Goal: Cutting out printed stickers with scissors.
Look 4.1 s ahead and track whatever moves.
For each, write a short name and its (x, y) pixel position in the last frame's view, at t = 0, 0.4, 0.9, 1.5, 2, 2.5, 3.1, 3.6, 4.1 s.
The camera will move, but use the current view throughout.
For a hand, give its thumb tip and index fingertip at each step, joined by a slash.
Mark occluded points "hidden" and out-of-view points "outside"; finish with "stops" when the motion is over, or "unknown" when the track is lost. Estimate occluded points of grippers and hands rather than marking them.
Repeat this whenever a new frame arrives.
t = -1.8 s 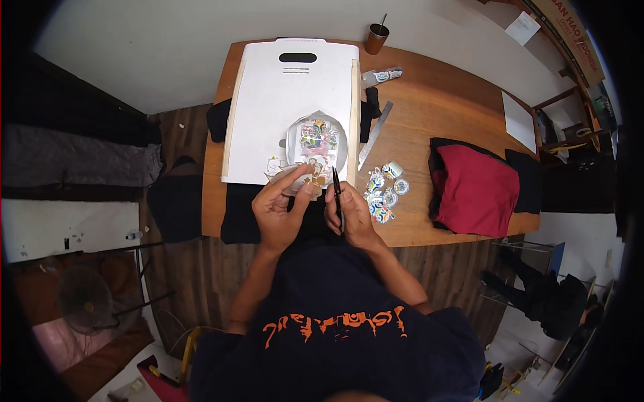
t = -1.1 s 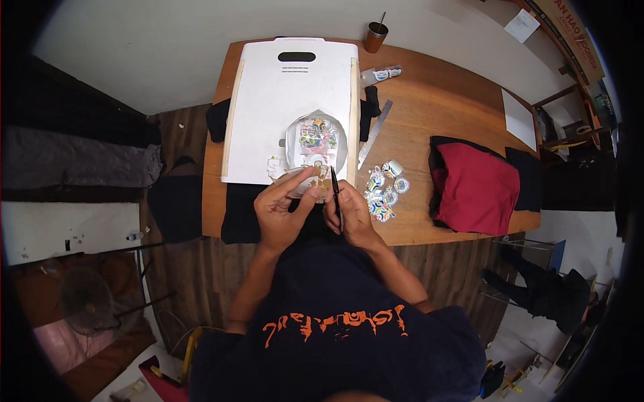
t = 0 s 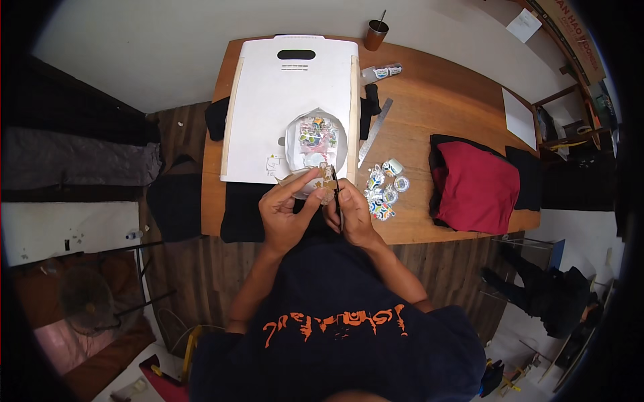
black thread-snip scissors: (337, 198) (338, 198) (337, 197) (337, 197) (337, 196) (346, 186) (357, 171) (358, 175) (344, 195)
gray-haired character sticker: (311, 184) (313, 184) (313, 183) (312, 183) (308, 182) (305, 180) (321, 180) (329, 167) (332, 151)
left hand: (316, 189)/(311, 164) (318, 190)/(312, 164) (318, 189)/(311, 164) (316, 188)/(311, 163) (311, 187)/(307, 165) (306, 183)/(304, 166) (310, 186)/(318, 179) (315, 177)/(316, 160) (318, 165)/(317, 142)
right hand: (340, 189)/(319, 190) (341, 190)/(319, 190) (339, 189)/(319, 189) (342, 186)/(322, 195) (341, 188)/(324, 195) (353, 177)/(326, 181) (330, 174)/(330, 170) (351, 172)/(337, 172) (346, 198)/(326, 193)

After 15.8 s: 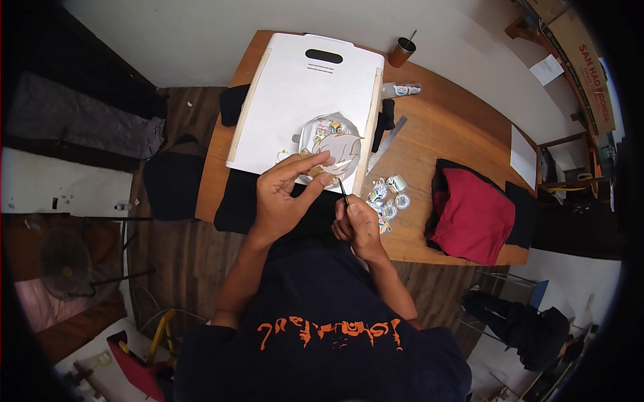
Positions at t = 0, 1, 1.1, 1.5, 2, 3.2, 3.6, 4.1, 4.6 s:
black thread-snip scissors: (346, 201) (346, 200) (346, 200) (349, 198) (336, 205) (331, 204) (332, 205) (340, 202) (355, 190)
gray-haired character sticker: (334, 159) (334, 159) (333, 159) (331, 161) (321, 173) (315, 174) (316, 175) (318, 176) (322, 176)
left hand: (321, 176)/(322, 149) (323, 176)/(322, 150) (322, 176)/(322, 149) (317, 176)/(318, 149) (308, 187)/(307, 159) (305, 193)/(300, 160) unknown

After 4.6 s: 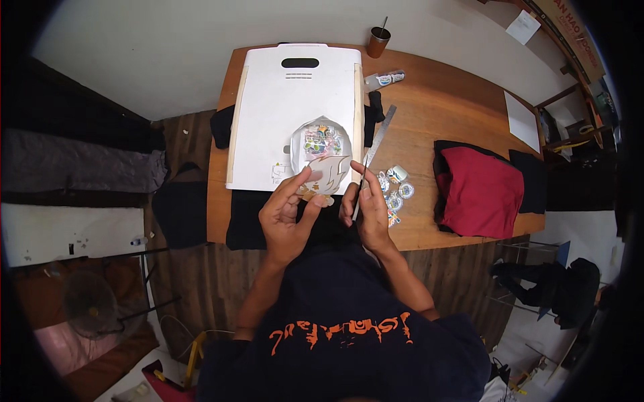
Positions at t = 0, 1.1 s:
black thread-snip scissors: (360, 187) (371, 200)
gray-haired character sticker: (325, 179) (324, 199)
left hand: (313, 196)/(304, 167) (308, 202)/(310, 204)
right hand: (364, 183)/(349, 159) (332, 206)/(335, 195)

